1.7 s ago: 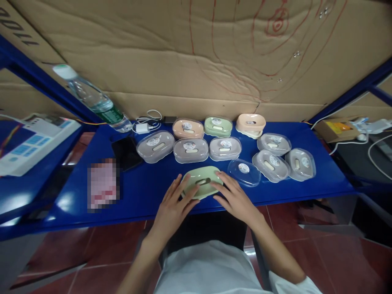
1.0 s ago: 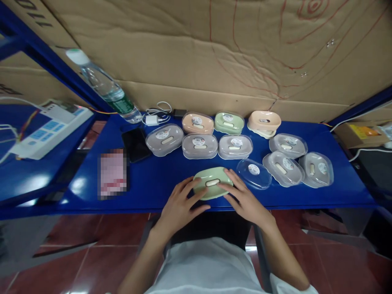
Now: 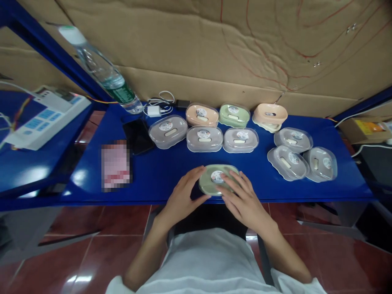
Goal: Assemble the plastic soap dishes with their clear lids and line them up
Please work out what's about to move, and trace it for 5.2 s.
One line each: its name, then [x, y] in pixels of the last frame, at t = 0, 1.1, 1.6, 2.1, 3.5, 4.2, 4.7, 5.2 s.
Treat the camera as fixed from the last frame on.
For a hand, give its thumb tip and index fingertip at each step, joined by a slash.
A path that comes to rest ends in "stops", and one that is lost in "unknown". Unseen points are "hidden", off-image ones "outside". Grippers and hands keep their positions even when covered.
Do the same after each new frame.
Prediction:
green soap dish tray: [218, 180] [215, 167] [201, 107] [204, 107] stops
clear lid with sticker: [219, 177] [217, 163] [202, 102] stops
peach soap dish tray: [270, 114] [270, 114] [270, 114] [270, 114] [269, 118] [214, 175] stops
cream soap dish base: [268, 125] [268, 125] [268, 125] [265, 124] [207, 181] hidden hidden hidden
left hand: [208, 194]/[206, 169] [200, 188]/[186, 162] [200, 188]/[205, 181] [203, 185]/[208, 181] [197, 193]/[200, 191] [201, 189]/[206, 175] stops
right hand: [226, 198]/[214, 188] [224, 183]/[222, 159] [201, 118]/[205, 96] [271, 128]/[273, 129] [273, 127]/[276, 127] [229, 193]/[218, 182] [249, 171]/[244, 157] [264, 130]/[267, 118]

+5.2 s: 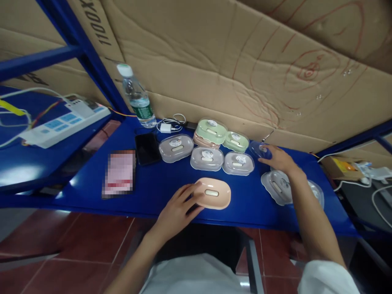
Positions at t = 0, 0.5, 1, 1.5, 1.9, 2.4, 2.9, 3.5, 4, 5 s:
clear lid with sticker: [260, 150] [213, 188] [214, 186] [214, 186] [214, 188] [214, 188] [214, 187] [215, 188] [213, 185] [213, 190]
left hand: [201, 205]/[205, 195] [200, 205]/[202, 185] [199, 203]/[199, 186] [199, 202]/[203, 187] [198, 203]/[203, 186] [198, 204]/[203, 185] [199, 204]/[203, 186] [199, 203]/[203, 185] [200, 204]/[204, 185] [200, 199]/[203, 181]
right hand: [260, 157]/[262, 146] [221, 213]/[216, 192] [217, 211]/[211, 199] [216, 208]/[210, 197] [216, 208]/[210, 196] [217, 207]/[211, 195] [217, 207]/[212, 196] [217, 207]/[212, 196] [217, 207]/[213, 193] [216, 202]/[218, 183]

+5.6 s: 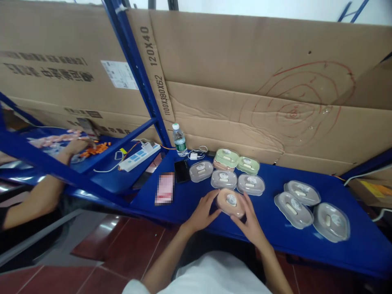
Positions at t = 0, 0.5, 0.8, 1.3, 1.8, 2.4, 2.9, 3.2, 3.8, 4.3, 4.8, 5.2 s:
peach soap dish tray: [231, 203] [229, 203] [229, 203] [231, 204] [229, 202] [228, 206] [230, 207] [236, 203] [273, 171] stops
clear lid with sticker: [232, 200] [230, 201] [229, 201] [231, 201] [230, 199] [227, 204] [230, 205] [237, 200] [273, 168] stops
left hand: [219, 209]/[220, 192] [224, 188]/[230, 188] [227, 188]/[230, 189] [220, 178]/[220, 181] [220, 186]/[221, 190] [221, 208]/[236, 196] [224, 219]/[236, 198] [227, 218]/[235, 193] [218, 176]/[221, 167] [230, 188]/[232, 178] [227, 186]/[230, 179] [227, 185]/[231, 178]
right hand: [234, 215]/[239, 196] [232, 226]/[240, 203] [229, 221]/[238, 199] [232, 216]/[238, 196] [231, 218]/[238, 199] [231, 218]/[231, 206] [230, 217]/[233, 200] [237, 216]/[240, 201] [274, 176]/[273, 166] [276, 181]/[275, 167] [278, 179]/[278, 166] [278, 180]/[279, 167]

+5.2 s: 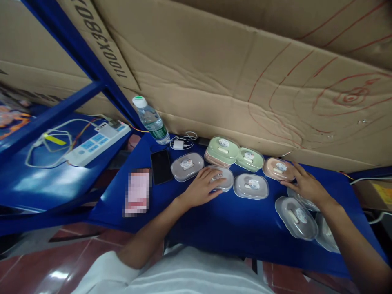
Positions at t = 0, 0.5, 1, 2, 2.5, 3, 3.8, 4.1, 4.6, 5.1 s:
green soap dish tray: [223, 150] [223, 150] [223, 150] [223, 150] [223, 150] [223, 150] [223, 150] [223, 150] [223, 148] [233, 151]
clear lid with sticker: [224, 145] [224, 145] [224, 145] [224, 145] [224, 145] [224, 145] [224, 145] [224, 145] [225, 143] [235, 146]
grey soap dish tray: [218, 180] [218, 180] [218, 179] [224, 211] [228, 211] [238, 202] [226, 204] stops
cream soap dish base: hidden hidden hidden hidden [224, 227] [213, 217] stops
grey soap dish tray: [251, 187] [251, 187] [251, 187] [251, 188] [256, 191] [263, 180] [261, 193] stops
grey soap dish tray: [187, 167] [187, 167] [187, 167] [187, 167] [187, 167] [187, 167] [190, 166] [191, 163] [196, 165] [184, 171]
left hand: [221, 190]/[227, 180] [220, 189]/[226, 179] [219, 190]/[225, 176] [234, 245]/[229, 215] [213, 226]/[229, 217] [217, 208]/[224, 198] [188, 154]/[187, 150] [188, 156]/[187, 149] [201, 170]/[203, 161] [220, 171]/[225, 160]
right hand: [283, 180]/[286, 163] [285, 181]/[289, 167] [274, 189]/[277, 167] [250, 200]/[243, 189] [258, 204]/[250, 191] [260, 190]/[256, 177] [195, 177]/[187, 170] [195, 173]/[194, 170] [230, 157]/[225, 139] [235, 158]/[232, 142]

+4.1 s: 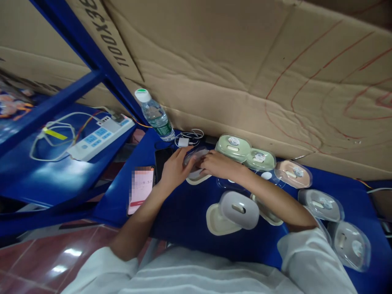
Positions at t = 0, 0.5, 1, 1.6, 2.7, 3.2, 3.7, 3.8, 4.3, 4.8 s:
green soap dish tray: [233, 149] [232, 149] [244, 154] [243, 161] [243, 158] [269, 170] [269, 176] [265, 173] [256, 169] [262, 171]
clear lid with sticker: [233, 144] [234, 144] [246, 149] [252, 152] hidden [264, 157] [264, 159] [262, 157] [259, 156] [263, 156]
cream soap dish base: hidden hidden hidden hidden [225, 177] [214, 206] stops
grey soap dish tray: [197, 164] [203, 166] [191, 173] stops
clear lid with sticker: hidden hidden [231, 160] hidden hidden [229, 163] [234, 162] [231, 155] [218, 153] [234, 151]
left hand: [195, 157]/[194, 148] [207, 172]/[210, 162] [228, 175]/[234, 162] [239, 174]/[240, 136] [238, 165]/[242, 146] [230, 175]/[239, 160] [232, 175]/[239, 153] [230, 168]/[235, 147] [223, 161]/[233, 154] [230, 172]/[232, 171]
right hand: [200, 175]/[200, 171] [239, 159]/[235, 140] [246, 162]/[242, 144] [253, 163]/[247, 147] [249, 160]/[244, 159] [272, 155]/[264, 148] [270, 157]/[266, 152] [265, 157]/[262, 152] [259, 157]/[254, 150] [264, 156]/[259, 150]

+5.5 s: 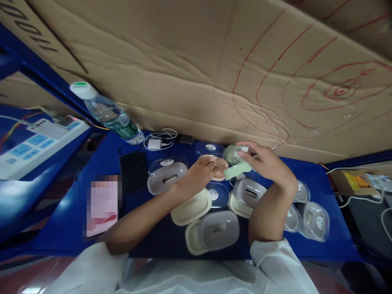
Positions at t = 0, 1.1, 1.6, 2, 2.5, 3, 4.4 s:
green soap dish tray: [238, 170] [210, 151] stops
clear lid with sticker: [239, 153] [240, 154] [251, 157] [253, 161] stops
peach soap dish tray: [213, 167] [201, 168] [201, 170] [201, 169] [209, 178] stops
green soap dish tray: [232, 155] [232, 155] [232, 155] [233, 159] [233, 156] [236, 157] [221, 146]
clear lid with sticker: hidden hidden [238, 155] [233, 155] [233, 152] [233, 153] [210, 153]
left hand: [210, 172]/[218, 169] [216, 197]/[218, 190] [218, 188]/[220, 185] [218, 185]/[218, 184] [218, 161]/[217, 162] [224, 169]/[226, 142] [208, 166]/[215, 151]
right hand: [239, 153]/[235, 147] [235, 167]/[232, 145] [254, 161]/[245, 151] [232, 165]/[220, 150] [234, 162]/[226, 147] [231, 160]/[233, 139] [231, 149]/[226, 143]

